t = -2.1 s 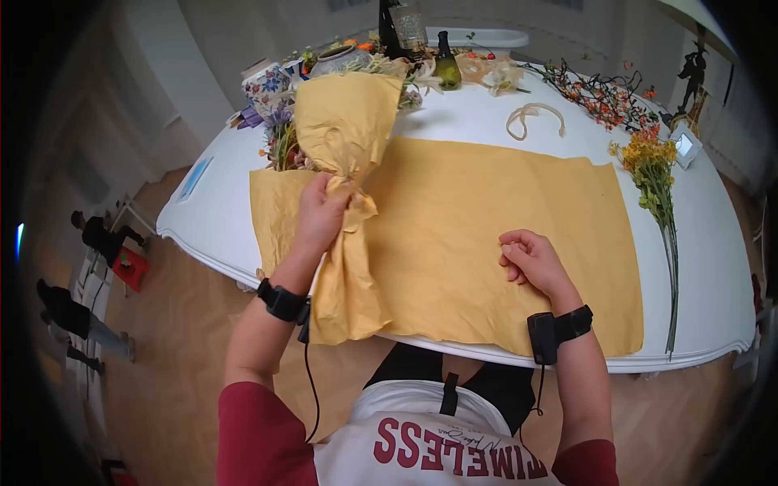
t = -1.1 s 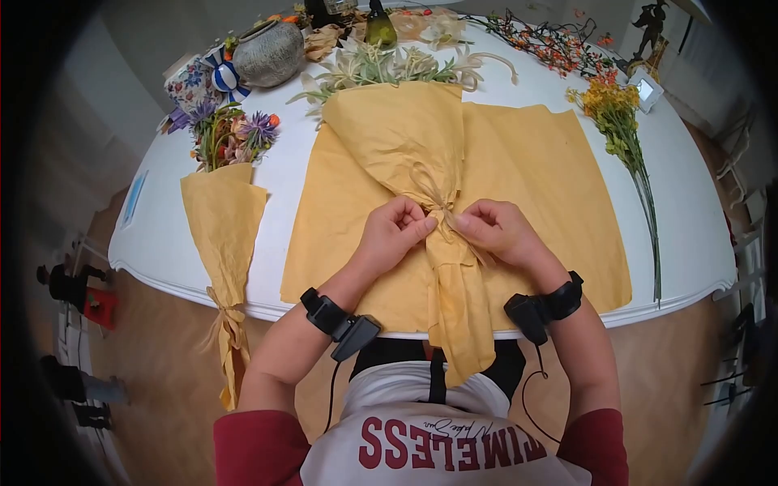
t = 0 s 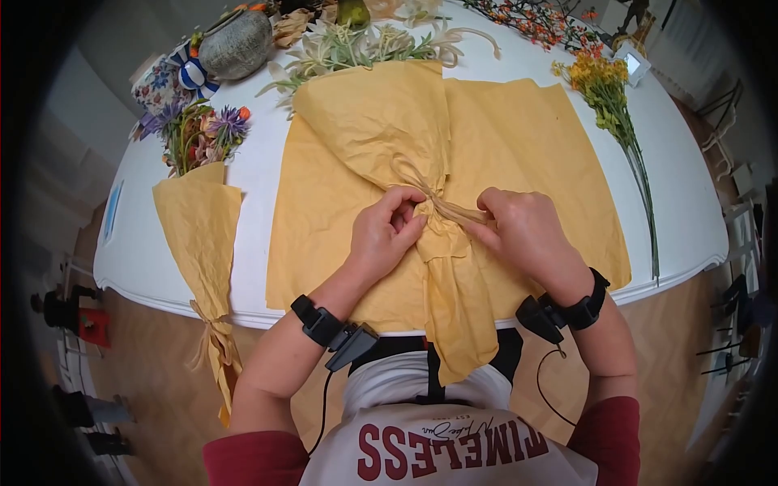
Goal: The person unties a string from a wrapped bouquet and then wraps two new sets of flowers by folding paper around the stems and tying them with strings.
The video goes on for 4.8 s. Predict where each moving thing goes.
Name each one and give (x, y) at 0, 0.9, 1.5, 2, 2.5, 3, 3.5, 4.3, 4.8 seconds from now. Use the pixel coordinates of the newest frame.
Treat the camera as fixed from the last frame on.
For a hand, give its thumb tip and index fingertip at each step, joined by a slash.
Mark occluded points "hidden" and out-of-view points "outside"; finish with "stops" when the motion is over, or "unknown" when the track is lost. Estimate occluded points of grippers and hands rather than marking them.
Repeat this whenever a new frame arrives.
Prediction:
yellow wrapping paper sheet: (407, 170) (408, 169) (413, 166) (420, 164) (417, 163) (417, 163) (417, 163) (406, 157) (372, 203)
tan raffia string: (442, 204) (532, 218) (485, 193) (517, 222) (490, 230) (529, 43) (471, 35) (476, 46) (476, 46)
left hand: (423, 218)/(419, 200) (422, 221)/(421, 203) (427, 230)/(441, 190) (433, 228)/(438, 197) (401, 237)/(396, 234) (385, 194)/(387, 199) (381, 189)/(384, 199) (364, 180)/(369, 192) (391, 266)/(389, 248)
right hand: (475, 227)/(491, 212) (729, 255)/(683, 306) (503, 231)/(517, 241) (749, 190)/(727, 226) (513, 201)/(518, 195) (544, 20)/(551, 28) (480, 49)/(484, 51) (429, 181)/(435, 182) (392, 334)/(367, 305)

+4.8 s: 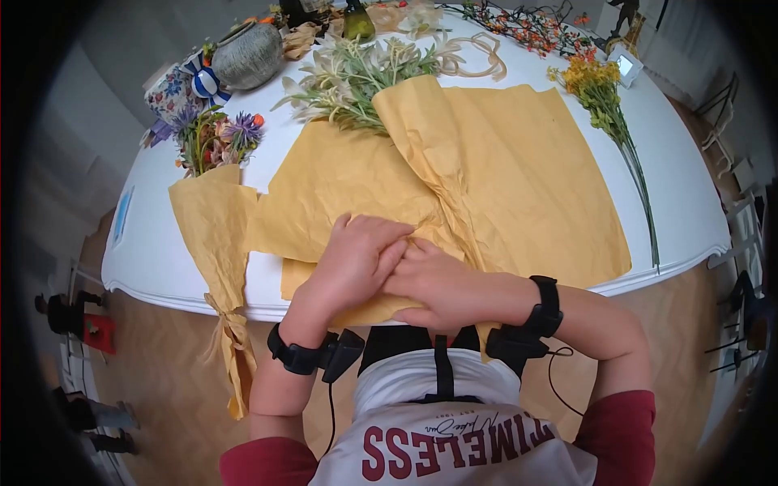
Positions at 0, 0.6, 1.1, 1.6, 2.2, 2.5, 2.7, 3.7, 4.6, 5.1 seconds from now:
bunch of white lilies with green stems: (355, 85) (355, 85) (355, 85) (355, 85) (355, 85) (395, 95) (399, 85) (631, 84) (639, 104) (624, 113)
yellow wrapping paper sheet: (383, 200) (404, 209) (434, 206) (445, 209) (419, 211) (459, 205) stops
left hand: (402, 251)/(400, 236) (394, 289)/(396, 251) (391, 283)/(397, 256) (393, 282)/(398, 258) (401, 271)/(403, 261) stops
right hand: (404, 317)/(380, 290) (541, 242)/(524, 216) (548, 217)/(540, 192) (577, 188)/(577, 167) (500, 186)/(514, 156) (452, 165)/(463, 151) (451, 156)/(462, 153) (668, 180)/(668, 180) (662, 176)/(666, 178) (642, 172)/(659, 156)

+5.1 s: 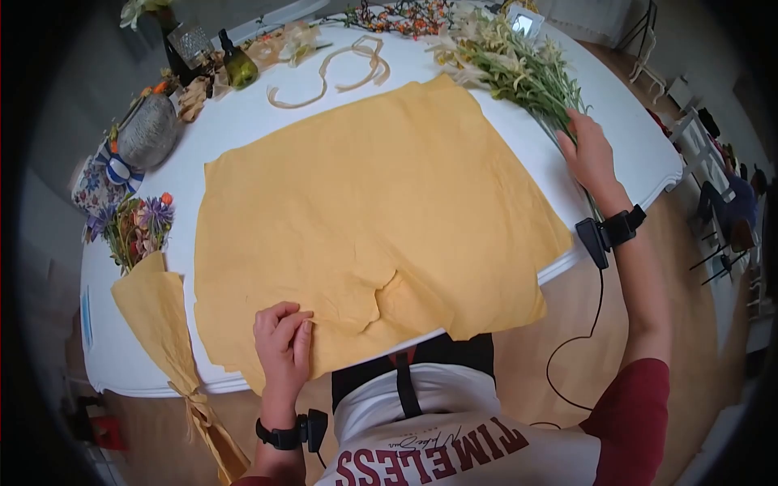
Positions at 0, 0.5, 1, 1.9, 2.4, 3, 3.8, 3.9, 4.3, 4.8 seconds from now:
yellow wrapping paper sheet: (365, 231) (359, 230) (356, 217) (357, 216) (377, 201) (368, 210) (363, 203) (348, 208) stops
left hand: (307, 325)/(306, 317) (340, 367)/(327, 346) (323, 343)/(309, 306) (290, 310)/(283, 296) (397, 293)/(420, 246) (394, 298)/(421, 255) (393, 296)/(420, 254) (393, 297)/(420, 254) (392, 296)/(418, 254) (385, 283)/(401, 226)
right hand: (555, 135)/(572, 111) (484, 148)/(481, 114) (497, 156)/(503, 137) (427, 258)/(418, 196) (423, 267)/(419, 200) (442, 178)/(449, 140) (468, 114)/(484, 104) (474, 112)/(491, 102) (407, 138)/(414, 113) (379, 172)/(373, 134)

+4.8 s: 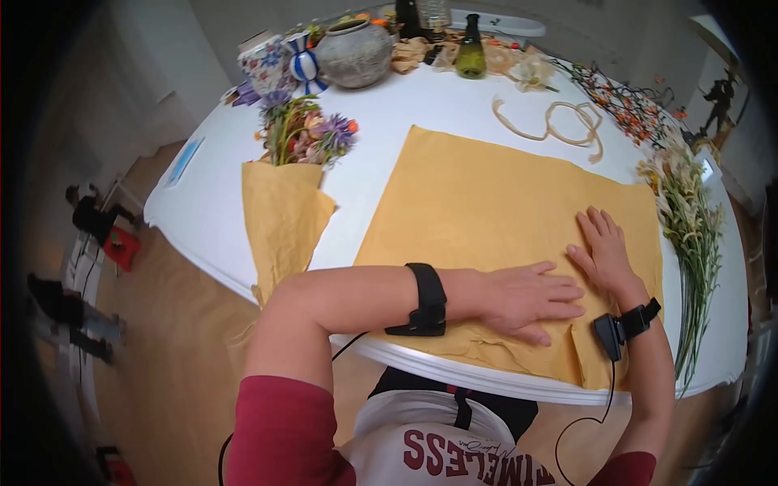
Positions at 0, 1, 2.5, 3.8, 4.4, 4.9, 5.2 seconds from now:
bunch of purple, pink and orange flowers: (301, 131) (281, 89) (486, 108) stops
yellow wrapping paper sheet: (282, 237) (250, 225) (503, 247) (506, 251) (507, 256) (506, 254) (505, 250)
tan raffia string: hidden (258, 309) (507, 316) (535, 331) (512, 353) (530, 319) (534, 316)
left hand: (542, 344)/(579, 310) (258, 267)/(254, 254) (481, 282)/(485, 285) (509, 332)/(514, 280) (497, 344)/(498, 341) (482, 302)/(497, 296) (494, 320)/(503, 300)
right hand: (573, 249)/(584, 214) (551, 322)/(566, 273) (528, 302)/(523, 293) (562, 306)/(558, 291) (518, 335)/(527, 281) (537, 309)/(527, 285) (518, 318)/(525, 309)

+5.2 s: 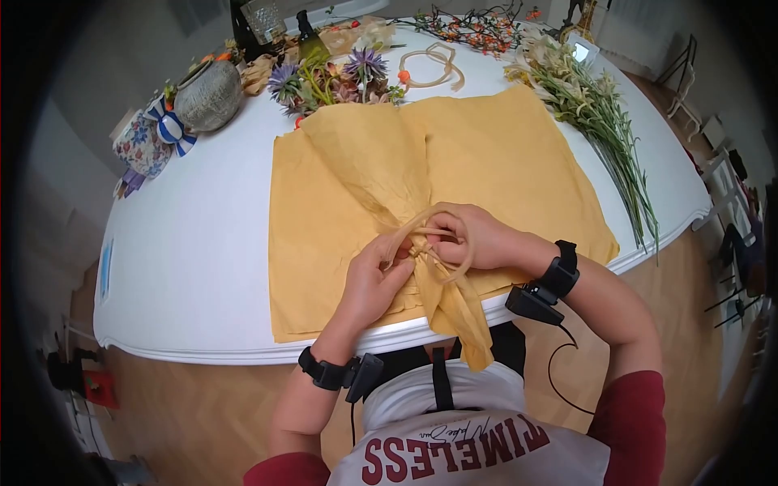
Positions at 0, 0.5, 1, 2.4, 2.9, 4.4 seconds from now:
yellow wrapping paper sheet: (391, 197) (400, 206) (403, 215) (392, 208) (374, 222) (412, 225)
tan raffia string: (432, 233) (624, 109) (485, 67) (447, 57) stops
left hand: (412, 264)/(411, 241) (415, 270)/(409, 245) (412, 268)/(409, 246) (345, 240)/(354, 205) (329, 265)/(320, 248) (340, 281)/(340, 245)

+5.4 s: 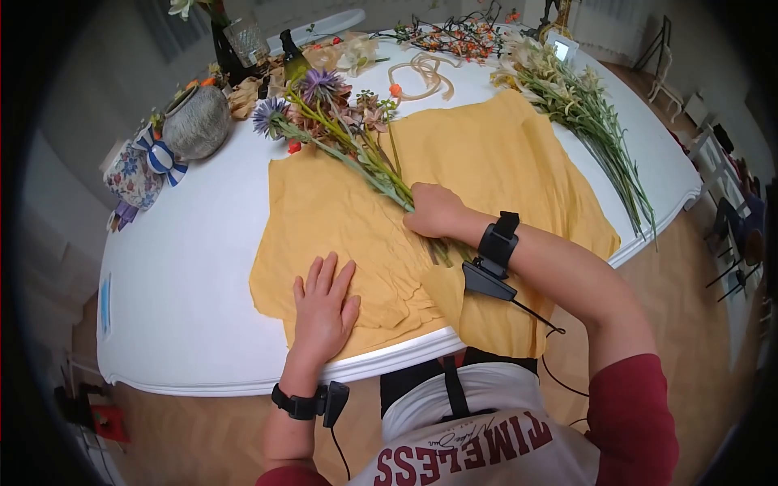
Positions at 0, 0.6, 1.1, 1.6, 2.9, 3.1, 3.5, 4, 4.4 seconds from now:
bunch of purple, pink and orange flowers: (346, 136) (340, 82) outside (590, 54) (574, 85) stops
yellow wrapping paper sheet: (407, 243) (407, 243) (407, 243) (407, 243) (424, 214) (414, 223) (421, 220) (427, 214) (425, 224)
left hand: (355, 300)/(349, 266) (355, 301)/(349, 266) (353, 302)/(351, 267) (352, 303)/(351, 268) (383, 346)/(361, 304) (391, 353)/(370, 312) (386, 340)/(376, 304) (432, 263)/(440, 220) (463, 289)/(466, 238)
right hand: (409, 217)/(420, 209) (402, 161)/(408, 161) (561, 27)/(567, 34) (633, 134)/(634, 136) (550, 130)/(554, 124) (544, 148)/(549, 133) (494, 253)/(480, 233) (476, 299)/(459, 263) (532, 235)/(540, 190)

